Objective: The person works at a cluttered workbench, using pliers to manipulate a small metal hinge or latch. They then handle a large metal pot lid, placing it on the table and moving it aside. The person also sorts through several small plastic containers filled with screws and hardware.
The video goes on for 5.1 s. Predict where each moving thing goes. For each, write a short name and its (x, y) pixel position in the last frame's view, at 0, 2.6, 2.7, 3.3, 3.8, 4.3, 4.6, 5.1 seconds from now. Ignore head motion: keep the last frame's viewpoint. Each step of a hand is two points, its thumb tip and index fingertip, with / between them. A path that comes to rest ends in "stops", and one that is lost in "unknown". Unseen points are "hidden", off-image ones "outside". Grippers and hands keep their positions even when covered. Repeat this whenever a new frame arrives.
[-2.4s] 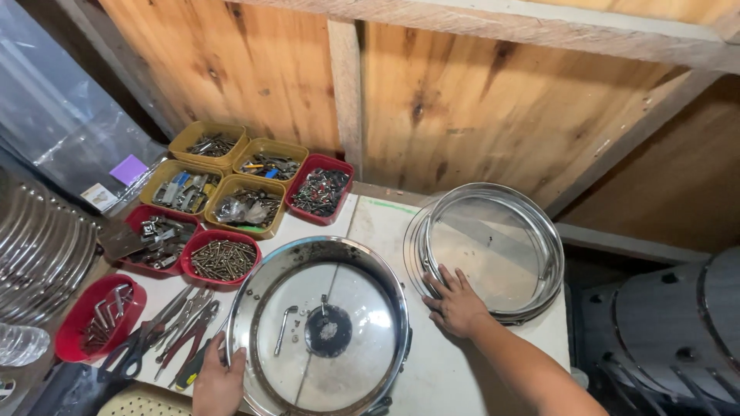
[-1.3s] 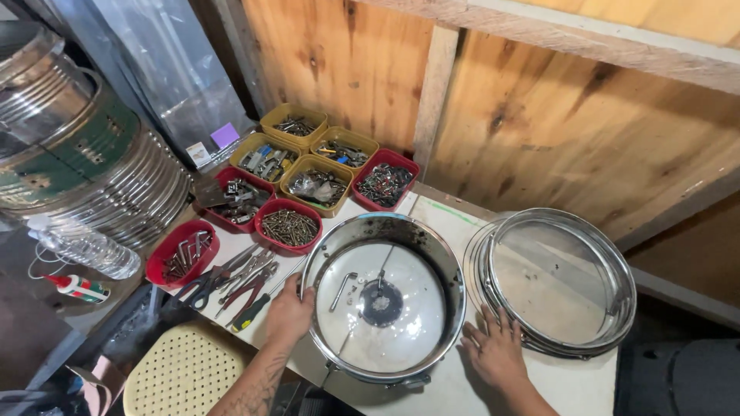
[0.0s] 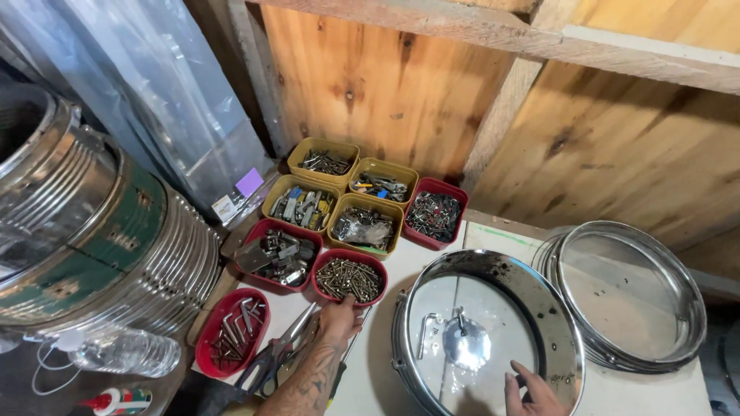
square red tub of mixed hardware: (435, 214) (311, 205) (279, 204) (282, 194) (292, 193) stops
left hand: (351, 296)/(356, 304) (305, 237)/(268, 234) (292, 234)/(276, 231) (288, 221)/(290, 230) (338, 265)/(339, 282) (349, 298)/(358, 304) stops
right hand: (510, 374)/(513, 362) (495, 385)/(502, 376) (494, 383)/(500, 372) (501, 379)/(503, 370) (499, 377)/(501, 368) stops

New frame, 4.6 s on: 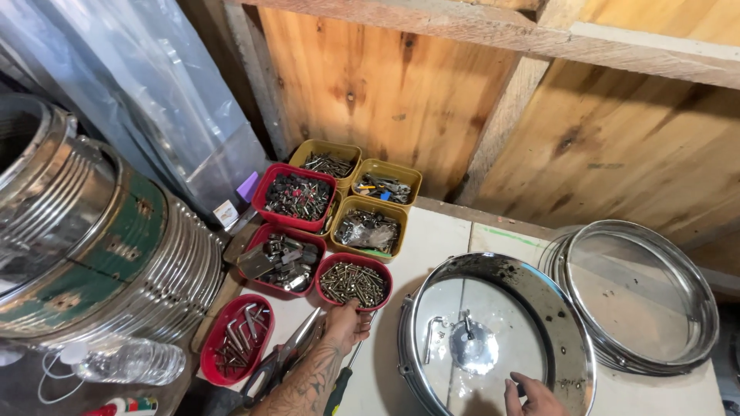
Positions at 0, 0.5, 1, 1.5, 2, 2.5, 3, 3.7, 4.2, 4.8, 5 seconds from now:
oval red tub of screws: (353, 283) (354, 283) (352, 283) (352, 283) (352, 283) (352, 283) (352, 283) (335, 300) (253, 316) stops
oval red tub of L-shaped wrenches: (237, 339) (237, 339) (237, 339) (234, 340) (243, 331) (247, 332) (257, 350) stops
left hand: (356, 300)/(366, 310) (356, 300)/(365, 308) (335, 308)/(334, 322) (211, 355)/(202, 368) (238, 362)/(247, 360) (274, 346)/(277, 342) (294, 341)/(300, 348) (328, 323)/(329, 320) (247, 347)/(241, 334) (245, 333)/(244, 328) (247, 335)/(248, 330)

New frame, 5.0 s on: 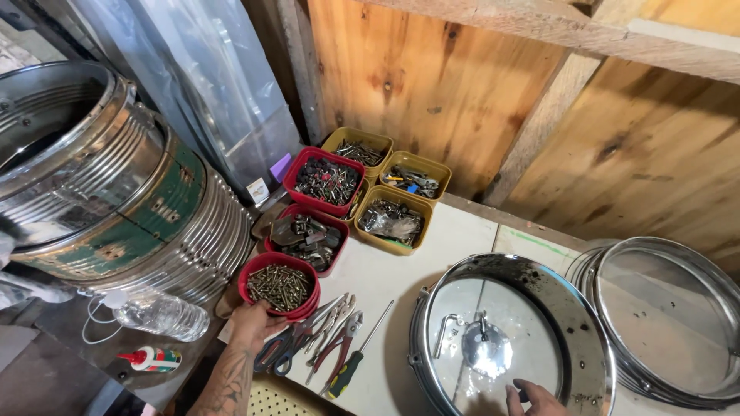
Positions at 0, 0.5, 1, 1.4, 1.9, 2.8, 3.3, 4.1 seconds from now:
oval red tub of screws: (279, 285) (280, 286) (316, 281) (383, 267) (378, 261) stops
oval red tub of L-shaped wrenches: (289, 318) (283, 327) (319, 350) (389, 310) hidden hidden hidden hidden
dark-handled scissors: (289, 342) (289, 342) (289, 342) (289, 342) (289, 342) (254, 321) stops
red-handled pliers: (338, 342) (338, 342) (338, 342) (331, 345) (324, 347) (308, 310) (289, 331) hidden
silver locking pliers: (328, 324) (328, 324) (328, 324) hidden hidden (298, 301) (293, 307) hidden
green and yellow screwdriver: (345, 371) (345, 371) (345, 371) (345, 371) (382, 316) (314, 342) (335, 308) hidden
left hand: (268, 307)/(269, 302) (270, 314)/(276, 307) (304, 299)/(310, 293) (371, 293)/(375, 290) (389, 331)/(376, 299) (323, 343)/(321, 314) (355, 344)/(342, 308) (455, 344)/(454, 319)

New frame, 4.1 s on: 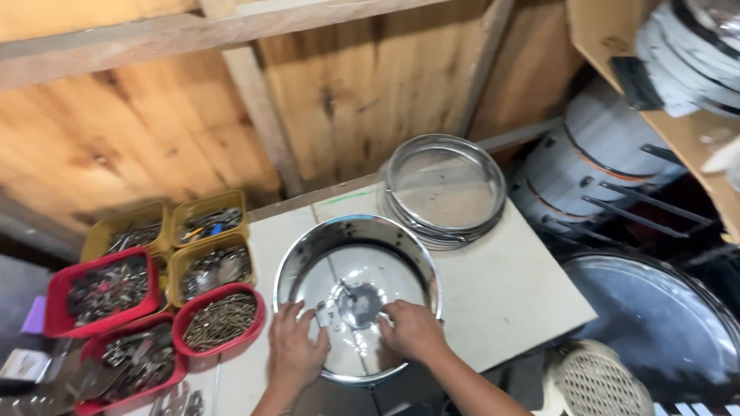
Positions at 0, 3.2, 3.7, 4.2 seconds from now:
chrome snare drum shell: (357, 296) (383, 310) (379, 308) (370, 299)
left hand: (325, 328)/(315, 310) (407, 344)/(389, 346) (403, 348)/(389, 346) (362, 331)/(357, 321)

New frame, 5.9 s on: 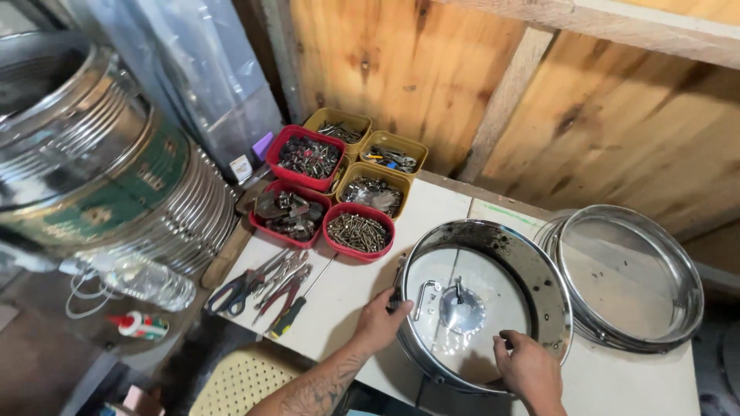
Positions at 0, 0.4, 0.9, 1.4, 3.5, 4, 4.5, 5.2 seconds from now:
chrome snare drum shell: (484, 303) (500, 321) (546, 366) (568, 378) (559, 347) stops
square red tub of mixed hardware: (306, 157) (306, 157) (306, 157) (306, 157) (306, 157) (306, 153) (366, 192) (416, 299)
left hand: (411, 301)/(401, 291) (420, 312)/(409, 300) (463, 365)/(440, 344) (489, 389)/(459, 356) (306, 169)/(309, 188) (297, 169)/(302, 181) (325, 202)/(325, 212) (400, 260)/(399, 244)
right hand: (496, 338)/(501, 339) (497, 357)/(509, 355) (553, 391)/(560, 381) (581, 393)/(585, 384) unknown

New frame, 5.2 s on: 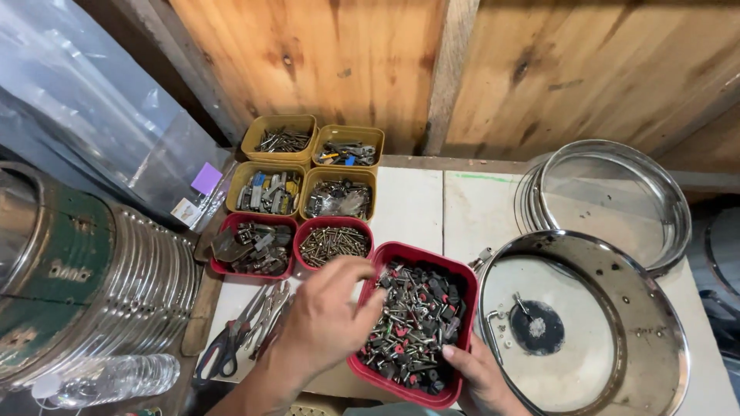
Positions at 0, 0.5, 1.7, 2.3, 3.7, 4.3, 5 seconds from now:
square red tub of mixed hardware: (414, 324) (419, 322) (419, 325) (424, 338) (418, 338) (408, 322) (276, 200)
left hand: (384, 292)/(378, 270) (427, 396)/(444, 287) (458, 378)/(432, 285) (460, 375)/(449, 319) (459, 368)/(464, 330) (381, 319)/(365, 332) (278, 234)/(282, 248)
right hand: (442, 349)/(427, 314) (445, 356)/(427, 317) (455, 373)/(437, 321) (465, 377)/(454, 315) (465, 372)/(458, 318) (460, 328)/(442, 313) (545, 333)/(553, 316)

